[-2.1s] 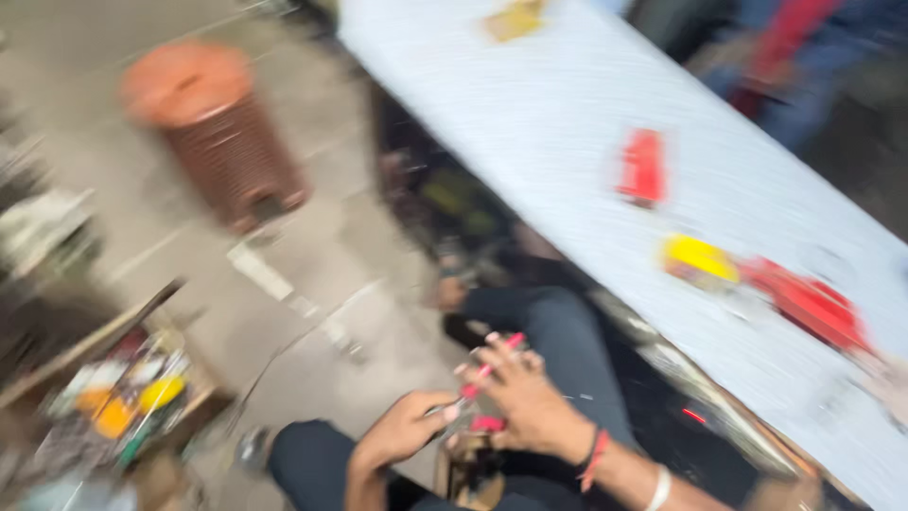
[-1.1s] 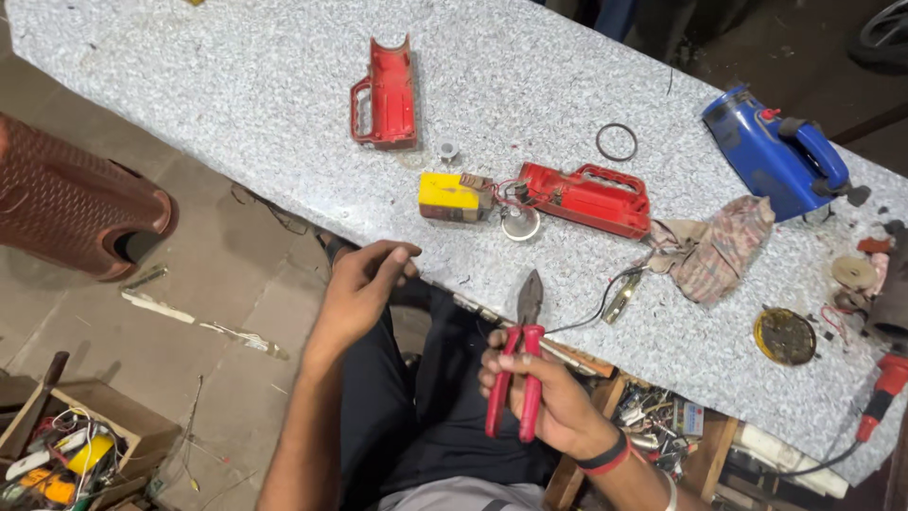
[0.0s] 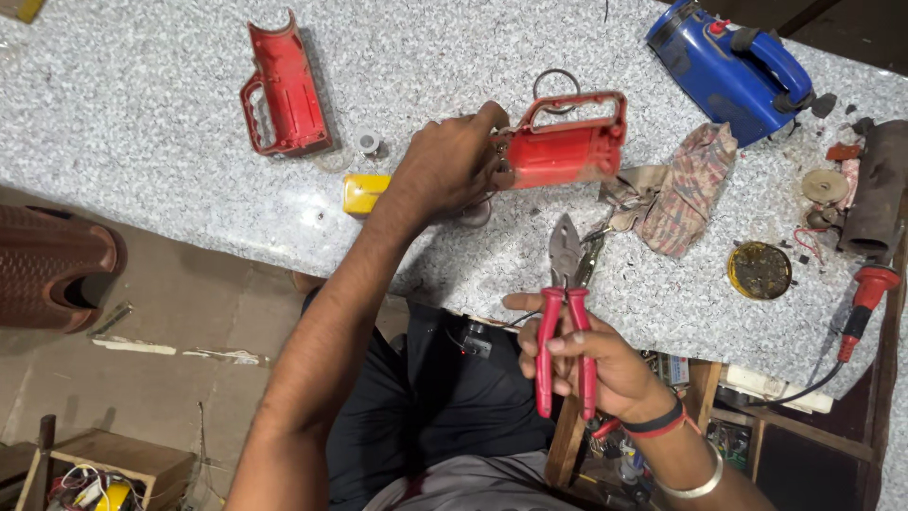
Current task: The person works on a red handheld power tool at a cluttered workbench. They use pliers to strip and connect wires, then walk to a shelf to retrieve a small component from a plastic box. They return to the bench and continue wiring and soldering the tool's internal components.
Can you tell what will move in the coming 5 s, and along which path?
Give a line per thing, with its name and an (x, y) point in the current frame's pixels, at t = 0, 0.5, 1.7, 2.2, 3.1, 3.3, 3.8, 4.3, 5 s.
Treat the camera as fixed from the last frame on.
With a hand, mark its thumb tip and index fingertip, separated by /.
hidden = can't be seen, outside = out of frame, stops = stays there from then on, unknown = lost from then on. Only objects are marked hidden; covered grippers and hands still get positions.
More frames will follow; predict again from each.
red-handled pliers: (566, 309) (519, 268) (534, 249) (537, 248) (508, 244) (516, 238) (514, 236) (510, 235) (531, 235)
red casing half with wiring: (559, 149) (550, 175) (545, 175) (547, 173) (556, 183) (559, 182) stops
left hand: (497, 158)/(497, 125) (488, 175)/(501, 131) (489, 182)/(495, 146) (487, 177)/(497, 145) (493, 181)/(506, 167) (493, 184)/(510, 166) (498, 188)/(502, 178) stops
right hand: (555, 347)/(511, 304) (526, 311)/(467, 277) (546, 287)/(489, 250) (547, 285)/(494, 247) (536, 273)/(466, 250) (547, 257)/(482, 234) (546, 251)/(485, 228) (540, 242)/(482, 233) (564, 240)/(507, 218)

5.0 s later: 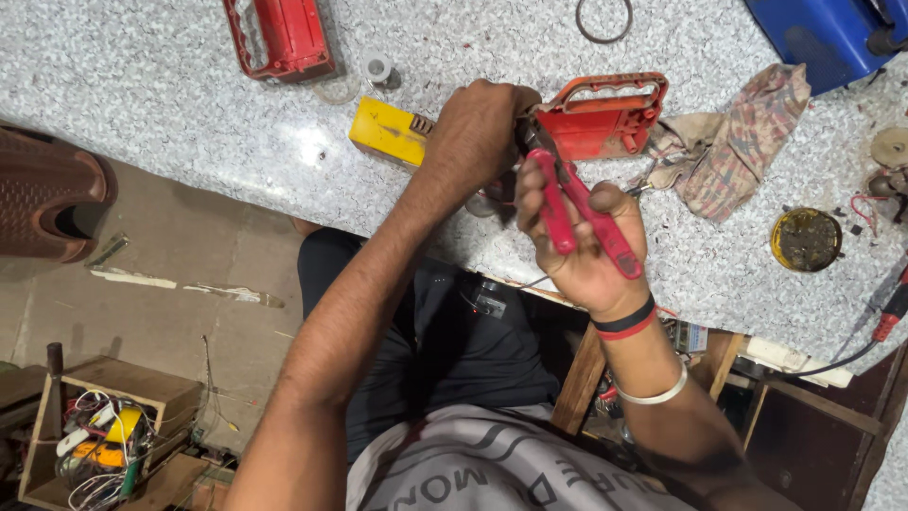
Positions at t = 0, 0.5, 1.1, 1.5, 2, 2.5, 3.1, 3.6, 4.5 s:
red-handled pliers: (565, 192) (549, 207) (549, 220) (687, 226) (783, 272) stops
red casing half with wiring: (599, 124) (597, 124) (595, 121) (582, 117) (578, 102) (581, 92) (582, 95) (583, 100) (573, 130)
left hand: (518, 134)/(527, 123) (514, 131)/(529, 118) (513, 130)/(527, 119) (529, 126)/(527, 111) (527, 124)/(527, 96) (520, 122)/(526, 96) (522, 137)/(521, 109) stops
right hand: (599, 198)/(535, 169) (552, 209)/(505, 208) (550, 204)/(510, 216) (667, 257)/(654, 219) (614, 150)/(611, 133) (539, 136)/(536, 120) (541, 148)/(539, 131) (548, 140)/(541, 128) (592, 80)/(594, 62)

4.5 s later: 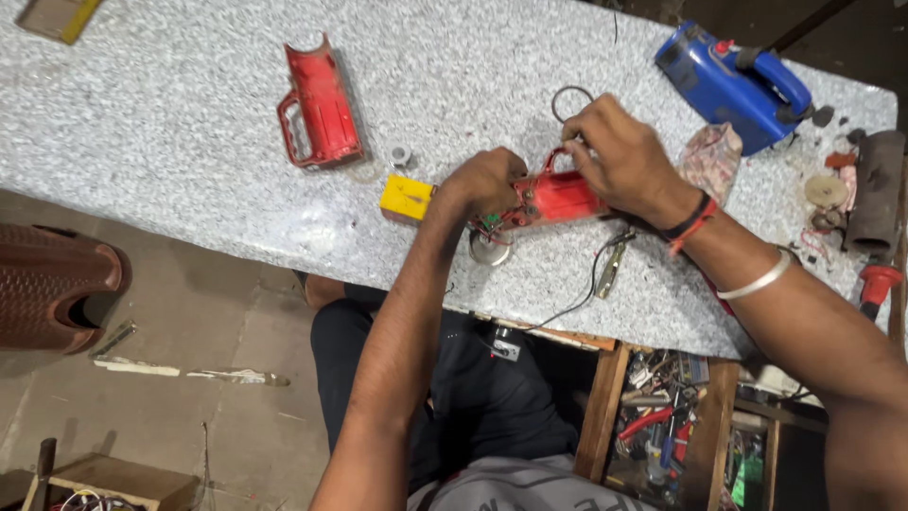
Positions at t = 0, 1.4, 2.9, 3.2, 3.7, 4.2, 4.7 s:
left hand: (521, 207)/(517, 186) (516, 184)/(520, 190) (516, 188)/(520, 191) (518, 187)/(519, 194) (516, 188)/(520, 193) (513, 187)/(518, 191) (513, 194)/(526, 197)
right hand: (573, 153)/(572, 140) (522, 195)/(550, 204) (525, 196)/(539, 195) (525, 194)/(540, 195) (527, 198)/(538, 194) (528, 194)/(548, 198) (532, 199)/(551, 194)

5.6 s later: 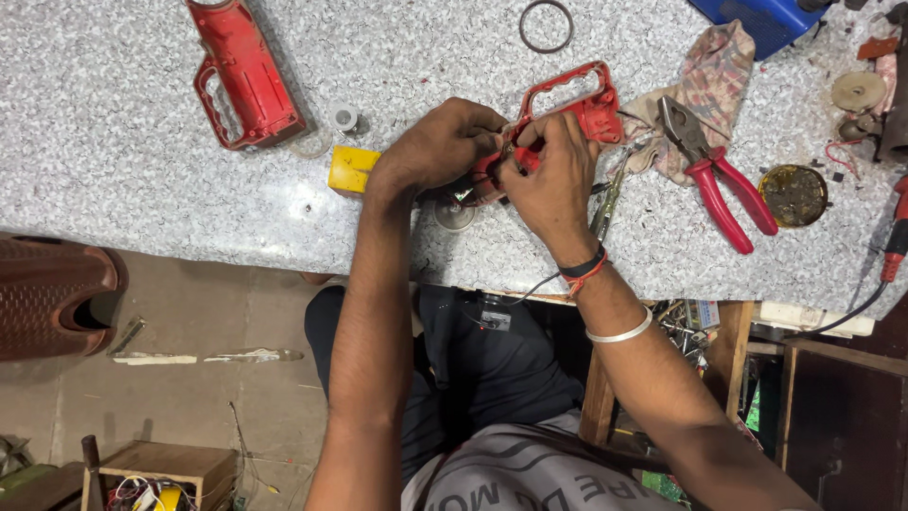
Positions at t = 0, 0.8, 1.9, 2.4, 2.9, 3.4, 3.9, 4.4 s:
right hand: (508, 153)/(528, 140) (510, 159)/(527, 143) (536, 163)/(518, 142) (533, 164)/(520, 143) (537, 162)/(520, 148) (533, 167)/(518, 140) (506, 154)/(524, 160) (504, 147)/(525, 153)

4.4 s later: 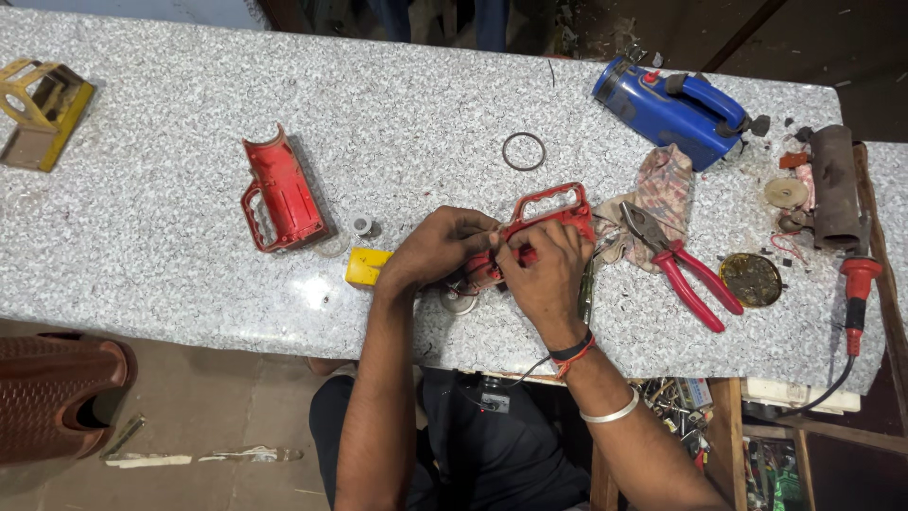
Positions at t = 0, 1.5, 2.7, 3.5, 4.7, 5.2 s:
left hand: (495, 239)/(501, 240) (495, 242)/(499, 244) (488, 225)/(494, 228) (488, 212)/(493, 198) (205, 298)/(178, 275) (223, 339)/(216, 304)
right hand: (495, 244)/(514, 249) (508, 251)/(511, 238) (518, 240)/(518, 234) (636, 253)/(638, 243) (309, 359)/(304, 349) (264, 332)/(264, 300)

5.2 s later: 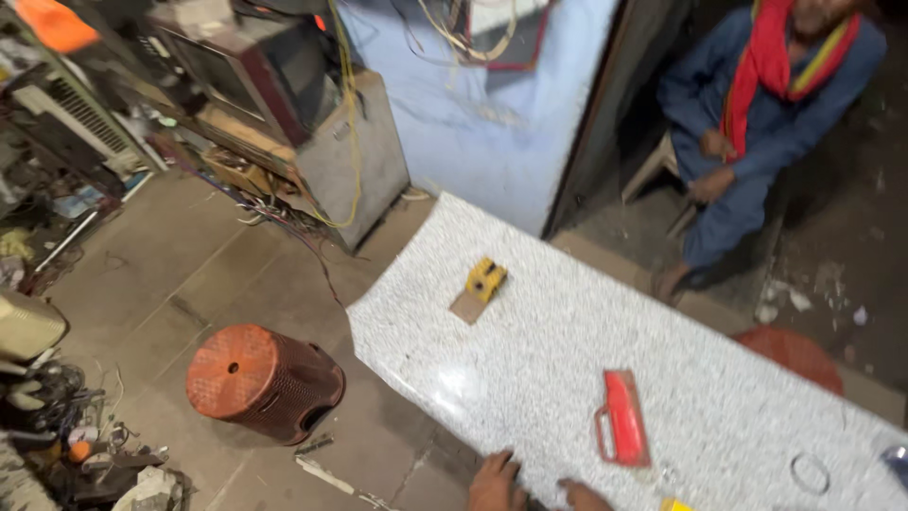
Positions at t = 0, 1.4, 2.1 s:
left hand: (529, 486)/(525, 452) (288, 261)/(293, 254) (273, 146)/(283, 145)
right hand: (545, 487)/(543, 456) (313, 231)/(330, 211) (387, 183)/(402, 178)

